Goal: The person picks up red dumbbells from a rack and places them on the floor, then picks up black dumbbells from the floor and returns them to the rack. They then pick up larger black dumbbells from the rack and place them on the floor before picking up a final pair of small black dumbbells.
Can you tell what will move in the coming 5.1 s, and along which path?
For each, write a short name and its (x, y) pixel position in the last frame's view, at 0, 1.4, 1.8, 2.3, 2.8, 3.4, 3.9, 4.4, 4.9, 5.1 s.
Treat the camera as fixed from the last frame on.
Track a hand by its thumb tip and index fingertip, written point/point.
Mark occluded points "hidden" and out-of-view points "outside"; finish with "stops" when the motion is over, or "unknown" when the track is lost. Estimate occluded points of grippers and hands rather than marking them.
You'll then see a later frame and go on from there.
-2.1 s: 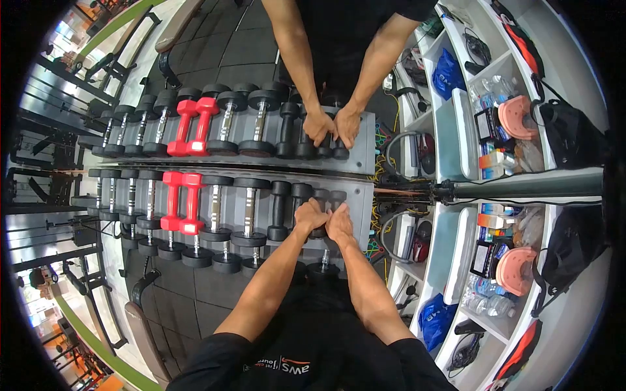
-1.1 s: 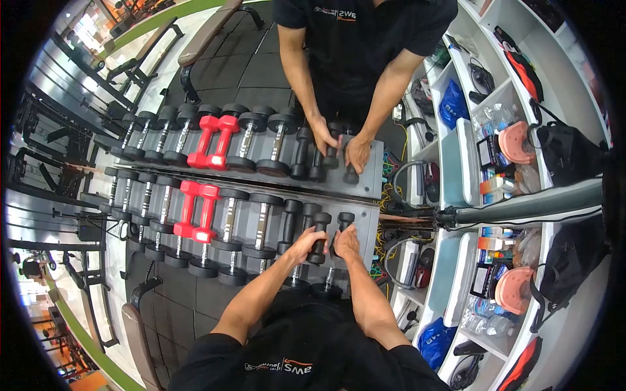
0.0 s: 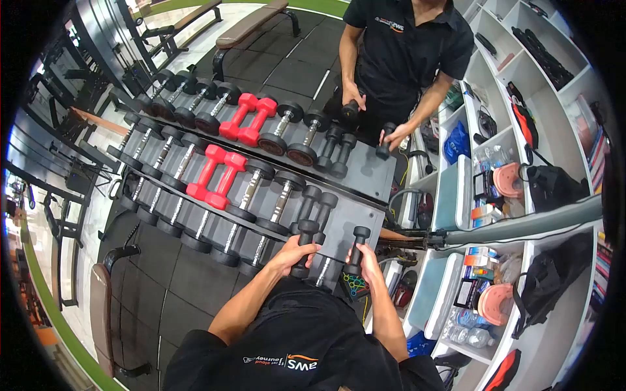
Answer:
small black dumbbell: (304, 248) (212, 310) (220, 355) (209, 377) (157, 373) (131, 380) (112, 371) (99, 351) (98, 358) (102, 369)
small black dumbbell: (357, 250) (273, 321) (279, 356) (257, 378) (170, 367) (124, 361) (97, 334) (83, 306) (83, 317) (84, 330)
left hand: (320, 248)/(314, 247) (228, 312)/(224, 310) (238, 358)/(233, 356) (222, 377)/(217, 376) (161, 370)/(161, 370) (129, 375)/(131, 377) (107, 364)/(111, 366) (94, 343)/(98, 344) (93, 351)/(97, 352) (97, 363)/(101, 363)
right hand: (358, 242)/(353, 246) (261, 311)/(267, 312) (266, 353)/(271, 351) (246, 375)/(252, 374) (163, 366)/(170, 364) (123, 364)/(125, 361) (97, 340)/(100, 338) (82, 311)/(85, 310) (83, 323)/(85, 320) (84, 335)/(86, 333)

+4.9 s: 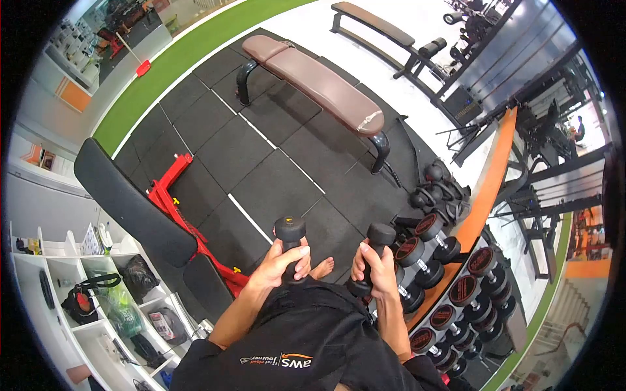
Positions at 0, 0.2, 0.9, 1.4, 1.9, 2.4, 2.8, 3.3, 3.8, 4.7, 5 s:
small black dumbbell: (291, 250) (262, 218) (208, 162) (225, 107) (232, 94) (209, 76) (223, 90) (249, 139) (259, 153) (265, 158) (265, 159)
small black dumbbell: (371, 259) (352, 233) (321, 181) (323, 143) (316, 129) (279, 124) (278, 128) (293, 166) (301, 182) (308, 180) (313, 181)
left hand: (307, 248)/(302, 252) (278, 217)/(275, 221) (222, 164)/(221, 167) (237, 112)/(235, 116) (243, 100)/(241, 102) (219, 80)/(216, 83) (232, 95)/(229, 97) (254, 141)/(252, 142) (261, 155)/(259, 155) (264, 165)/(260, 161) (258, 170)/(256, 162)
right hand: (361, 244)/(362, 248) (339, 213)/(340, 217) (306, 155)/(307, 163) (312, 119)/(314, 127) (309, 105)/(309, 113) (275, 100)/(274, 107) (274, 106)/(274, 112) (290, 151)/(290, 155) (297, 172)/(300, 175) (304, 176)/(312, 174) (305, 177)/(313, 174)

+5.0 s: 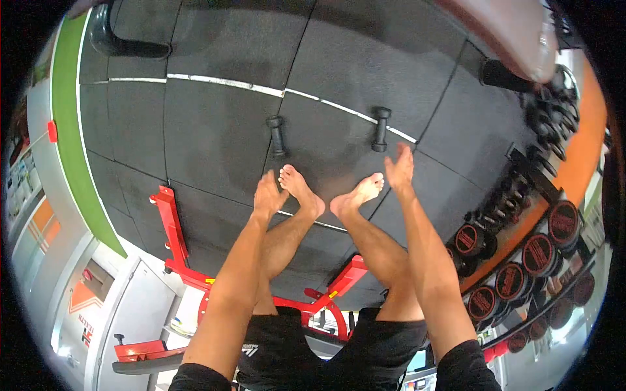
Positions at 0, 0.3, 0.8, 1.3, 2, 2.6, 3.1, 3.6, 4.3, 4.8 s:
left hand: (287, 191)/(270, 170) (326, 259)/(313, 220) outside/(351, 348) outside outside outside outside outside outside outside
right hand: (388, 158)/(400, 143) (397, 244)/(420, 216) (417, 388)/(457, 363) outside outside outside outside outside outside outside

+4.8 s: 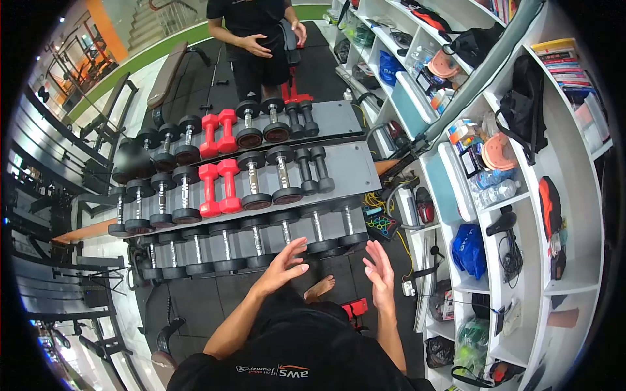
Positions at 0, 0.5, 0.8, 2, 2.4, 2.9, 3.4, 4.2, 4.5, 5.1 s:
left hand: (306, 267)/(304, 239) (305, 248)/(300, 220) (293, 237)/(288, 209) (323, 199)/(307, 179) (320, 184)/(304, 165) (316, 171)/(300, 157) (315, 168)/(303, 159) (307, 158)/(296, 162) (309, 159)/(300, 168) (309, 161)/(301, 169)
right hand: (366, 270)/(376, 242) (343, 251)/(351, 222) (325, 236)/(332, 208) (348, 195)/(350, 168) (335, 183)/(339, 153) (321, 169)/(321, 142) (314, 168)/(323, 152) (312, 165)/(323, 161) stops

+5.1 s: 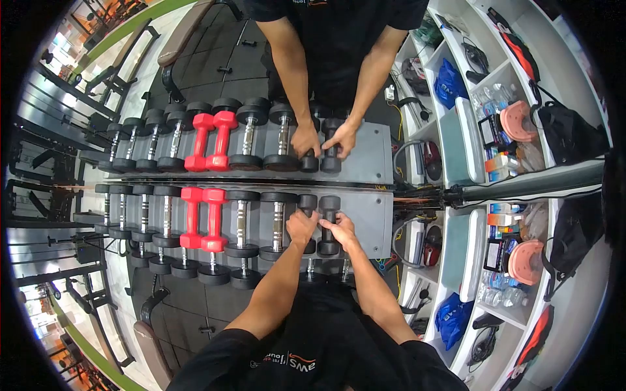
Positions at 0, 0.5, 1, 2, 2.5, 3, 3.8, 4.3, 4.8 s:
medium black dumbbell: (306, 224) (307, 224) (307, 224) (315, 241) (296, 274) (304, 312) (279, 383) outside outside
medium black dumbbell: (329, 225) (336, 225) (336, 224) (336, 225) (339, 229) (357, 289) (349, 384) outside outside
left hand: (315, 212)/(303, 217) (315, 212)/(303, 217) (316, 214)/(305, 216) (324, 233)/(321, 236) (305, 264)/(304, 265) (324, 315)/(316, 311) outside/(289, 387) outside outside
right hand: (321, 222)/(332, 217) (327, 216)/(341, 215) (327, 212)/(341, 215) (329, 215)/(341, 216) (330, 219)/(335, 221) (343, 283)/(348, 278) (341, 381)/(344, 376) outside outside

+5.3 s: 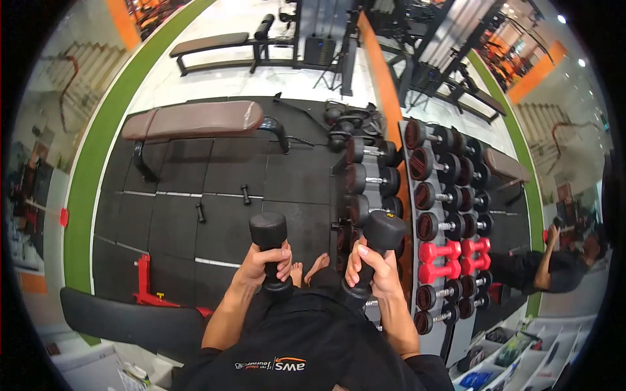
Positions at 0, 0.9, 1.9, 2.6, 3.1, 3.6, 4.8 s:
medium black dumbbell: (272, 255) (211, 233) (134, 211) (163, 191) (191, 211) (202, 223) (209, 233)
medium black dumbbell: (371, 259) (294, 158) (162, 145) (183, 150) (205, 177) (223, 193) (233, 195)
left hand: (288, 254)/(280, 254) (214, 219)/(213, 225) (135, 200)/(136, 203) (165, 183)/(165, 186) (192, 205)/(192, 207) (202, 218)/(203, 219) (209, 229)/(210, 230)
right hand: (360, 248)/(362, 250) (280, 149)/(286, 154) (154, 144)/(160, 144) (177, 152)/(182, 152) (201, 178)/(204, 178) (219, 193)/(221, 192) (227, 195)/(232, 194)

